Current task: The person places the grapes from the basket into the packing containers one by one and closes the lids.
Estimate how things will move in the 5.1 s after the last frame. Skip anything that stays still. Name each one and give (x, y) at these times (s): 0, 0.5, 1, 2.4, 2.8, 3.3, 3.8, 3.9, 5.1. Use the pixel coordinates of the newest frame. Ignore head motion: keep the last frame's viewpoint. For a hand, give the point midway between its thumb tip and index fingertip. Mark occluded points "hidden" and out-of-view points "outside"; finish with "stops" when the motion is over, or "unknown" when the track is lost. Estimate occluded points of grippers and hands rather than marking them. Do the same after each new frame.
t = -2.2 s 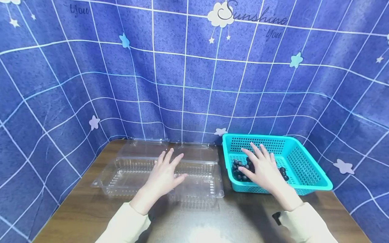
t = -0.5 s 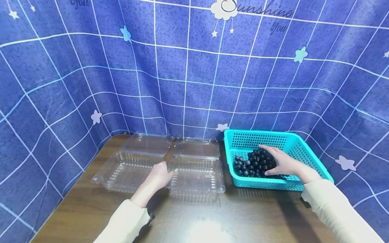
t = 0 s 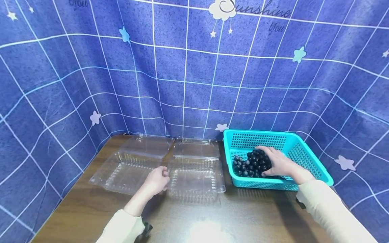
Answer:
large bunch of black grapes: (260, 161) (261, 161) (261, 161) (261, 160) (262, 156) (260, 152) (258, 148) (258, 147) (247, 132)
right hand: (255, 161) (258, 162) (259, 161) (261, 159) (263, 155) (262, 151) (262, 145) (260, 142) (253, 129)

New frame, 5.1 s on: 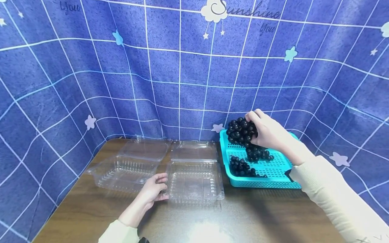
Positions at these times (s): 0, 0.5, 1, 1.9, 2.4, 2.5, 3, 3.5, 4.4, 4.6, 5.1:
large bunch of black grapes: (242, 132) (233, 130) (222, 131) (205, 149) (198, 154) (197, 155) (193, 159) (191, 164) (186, 172) (186, 173) (186, 176)
right hand: (248, 128) (238, 127) (228, 128) (212, 144) (205, 150) (204, 151) (199, 155) (196, 162) (189, 172) (188, 173) (185, 176)

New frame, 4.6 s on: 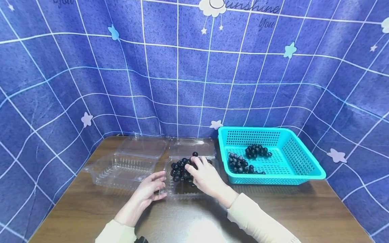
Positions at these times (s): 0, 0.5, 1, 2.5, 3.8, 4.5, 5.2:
large bunch of black grapes: (184, 170) (184, 174) (184, 176) (189, 178) stops
right hand: (186, 171) (184, 174) (181, 176) (193, 174) (228, 168) (229, 182) (223, 188)

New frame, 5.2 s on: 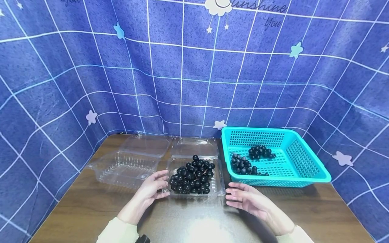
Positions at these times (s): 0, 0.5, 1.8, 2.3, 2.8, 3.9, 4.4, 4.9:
clear plastic clamshell container: (129, 163) (129, 163) (129, 163) (129, 163) (130, 162) (122, 160) stops
left hand: (163, 178) (163, 178) (163, 177) (160, 172) (164, 164) (173, 127) (175, 121) (174, 125)
right hand: (226, 189) (221, 187) (217, 188) stops

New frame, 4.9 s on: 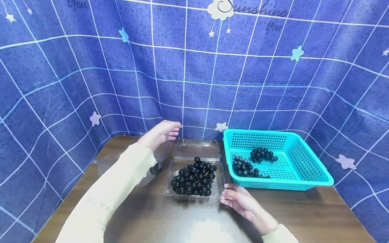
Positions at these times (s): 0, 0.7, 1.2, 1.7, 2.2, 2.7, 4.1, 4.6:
left hand: (176, 127) (170, 134) (169, 142) (172, 146) (173, 147) (172, 145) (171, 142) (170, 139)

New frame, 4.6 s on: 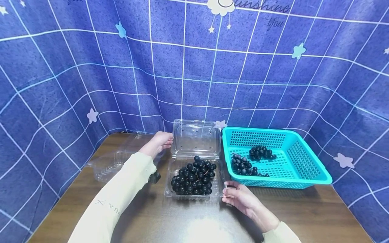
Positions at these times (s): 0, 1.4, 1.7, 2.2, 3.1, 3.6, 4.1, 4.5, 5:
left hand: (169, 137) (169, 122) (171, 122) (171, 124) (169, 129) (168, 132) (167, 137) (165, 143) (166, 148)

